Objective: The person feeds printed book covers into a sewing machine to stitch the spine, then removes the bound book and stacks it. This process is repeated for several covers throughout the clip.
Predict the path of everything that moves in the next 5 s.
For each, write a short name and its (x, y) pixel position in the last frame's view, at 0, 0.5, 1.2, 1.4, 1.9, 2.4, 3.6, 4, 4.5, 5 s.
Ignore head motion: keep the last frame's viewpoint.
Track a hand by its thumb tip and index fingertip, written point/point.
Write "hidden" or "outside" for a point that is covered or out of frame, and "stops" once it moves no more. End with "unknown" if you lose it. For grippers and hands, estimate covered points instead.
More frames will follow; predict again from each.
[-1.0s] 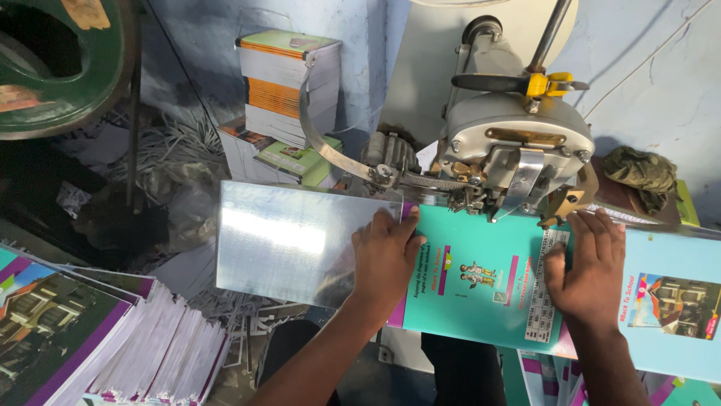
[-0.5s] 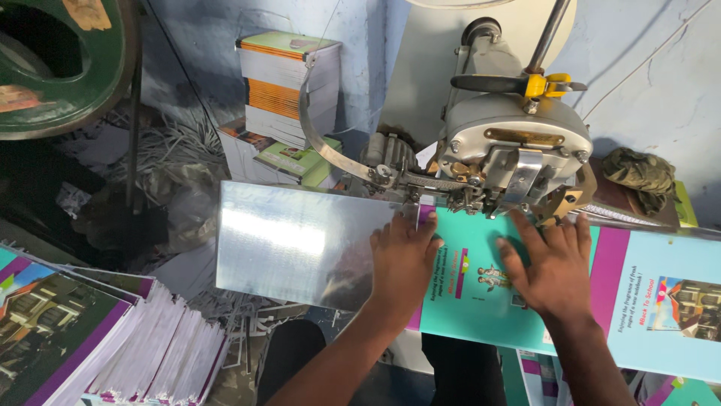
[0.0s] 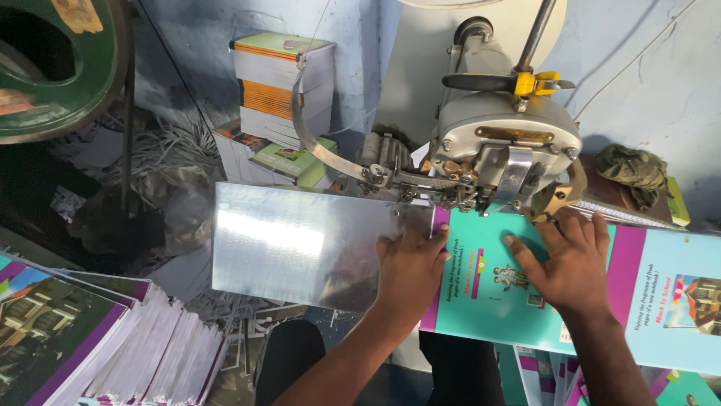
teal and purple printed notebook: (621, 284) (630, 287) (633, 300) (642, 306) (673, 305) (709, 305) outside outside outside outside
left hand: (446, 258)/(447, 232) (454, 260)/(455, 232) (456, 265)/(458, 235) (461, 268)/(466, 238) (483, 283)/(484, 238) (516, 302)/(524, 258) (568, 343)/(586, 314) (567, 344)/(585, 316) (564, 345)/(584, 317) (564, 335)/(579, 302)
right hand: (512, 246)/(532, 213) (519, 246)/(543, 219) (561, 277)/(555, 216) (591, 287)/(572, 225) (623, 261)/(608, 227) (700, 270)/(687, 241) outside outside outside (687, 378)/(717, 353)

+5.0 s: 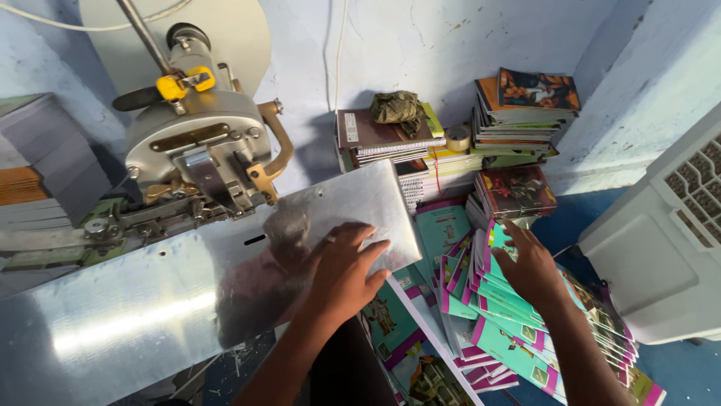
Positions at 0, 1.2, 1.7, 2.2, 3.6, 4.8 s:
left hand: (389, 273)/(387, 240) (152, 321)/(137, 320) (107, 361)/(87, 340) outside outside outside
right hand: (495, 251)/(507, 222) (235, 302)/(220, 258) (131, 331)/(97, 299) (60, 361)/(16, 320) (48, 369)/(5, 324) outside

